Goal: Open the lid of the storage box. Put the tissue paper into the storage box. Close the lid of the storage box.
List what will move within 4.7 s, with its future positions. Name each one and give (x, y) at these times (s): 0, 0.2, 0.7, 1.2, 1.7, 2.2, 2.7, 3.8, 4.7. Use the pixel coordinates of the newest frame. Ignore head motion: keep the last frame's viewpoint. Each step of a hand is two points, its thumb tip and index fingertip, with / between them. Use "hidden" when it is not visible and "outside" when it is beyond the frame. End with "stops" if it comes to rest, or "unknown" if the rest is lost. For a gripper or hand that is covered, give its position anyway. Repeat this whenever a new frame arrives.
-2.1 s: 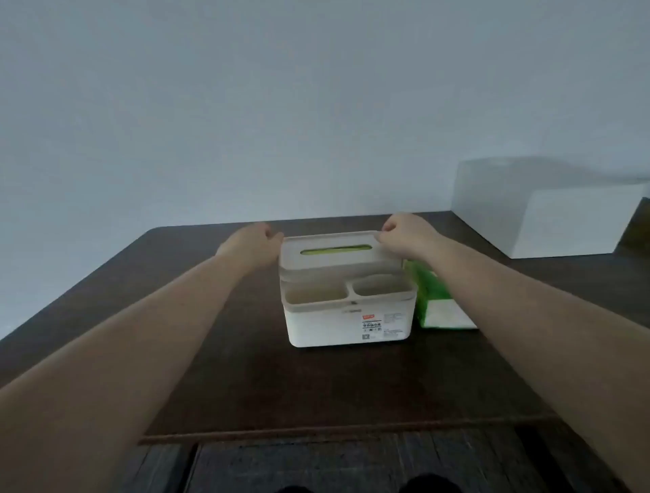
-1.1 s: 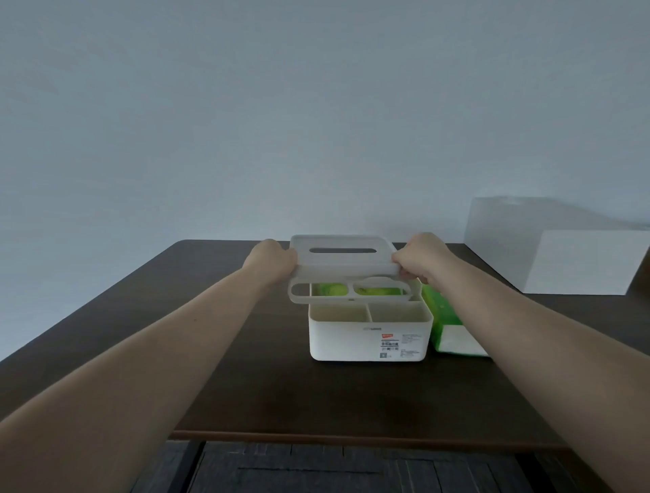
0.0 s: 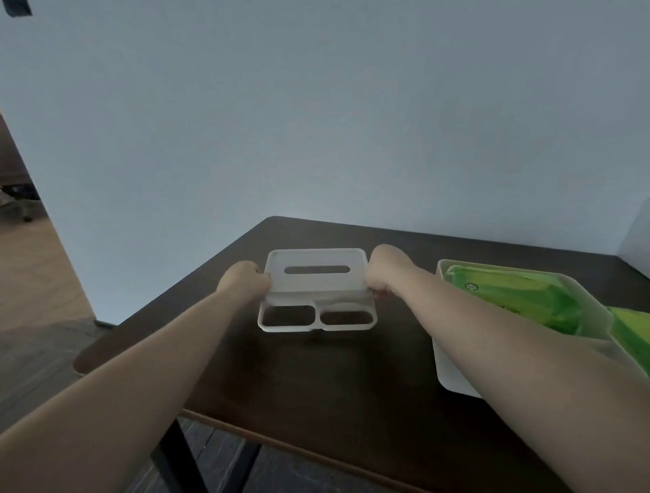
white slotted box lid: (317, 290) (319, 296) (332, 298) (332, 298) (332, 298) (332, 298) (332, 298) (332, 298) (318, 300)
flat green tissue pack: (514, 296) (514, 296) (514, 296) (514, 296) (513, 298) (522, 248) (474, 245) (446, 263) (446, 263)
full green tissue pack: (632, 333) (632, 333) (632, 333) (632, 333) outside outside (606, 231) (547, 308) (534, 292)
left hand: (262, 275)/(257, 286) (266, 280)/(262, 290) (278, 260)/(274, 265) (439, 251)/(419, 263) (482, 281)/(433, 290) (477, 207)/(471, 220) (439, 225)/(439, 238) (346, 242)/(344, 253) (271, 280)/(261, 285)
right hand: (379, 289)/(377, 293) (379, 292)/(380, 298) (388, 273)/(389, 286) (560, 244)/(542, 237) (593, 331)/(617, 303) (619, 328)/(639, 284) (580, 229)/(602, 156) (474, 271)/(462, 256) (368, 287)/(368, 290)

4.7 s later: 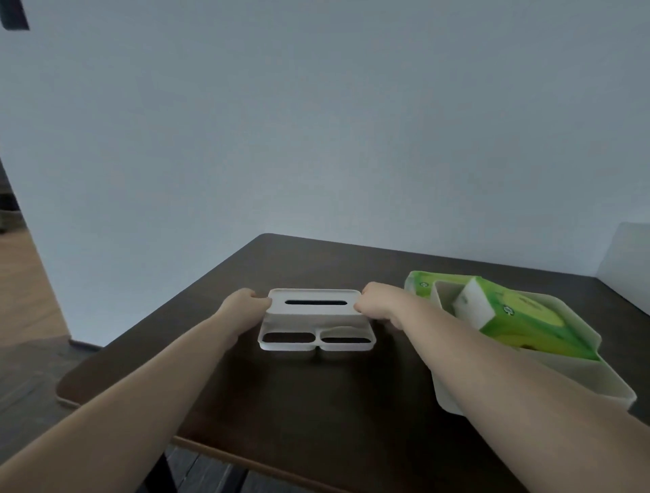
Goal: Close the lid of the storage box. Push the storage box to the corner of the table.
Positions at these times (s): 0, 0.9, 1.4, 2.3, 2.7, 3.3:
white slotted box lid: (316, 319) (460, 265) (531, 322) (520, 329) (514, 329) (535, 333)
white storage box: (533, 366) (533, 366) (533, 366) (533, 366) (533, 366) (531, 387)
left hand: (268, 299)/(257, 304) (384, 249)/(388, 261) (450, 274)/(446, 285) (438, 299)/(457, 288) (437, 298)/(427, 275) (467, 291)/(442, 282)
right hand: (365, 306)/(365, 309) (520, 248)/(532, 258) (583, 315)/(583, 319) (578, 314)/(559, 317) (581, 313)/(559, 311) (589, 318)/(574, 306)

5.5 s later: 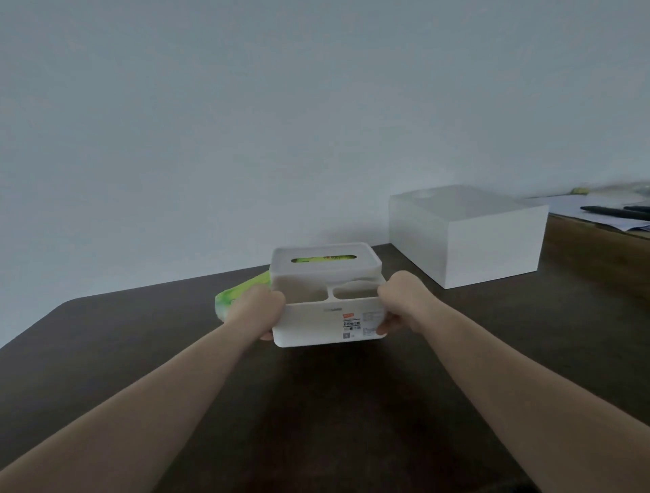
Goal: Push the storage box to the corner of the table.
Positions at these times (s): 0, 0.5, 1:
white slotted box lid: (327, 272) (361, 235) (368, 228)
white storage box: (329, 309) (364, 261) (370, 251)
full green tissue pack: (324, 259) (358, 225) (364, 219)
left hand: (271, 307)/(275, 315) (325, 251)/(330, 258) (340, 243)/(342, 244)

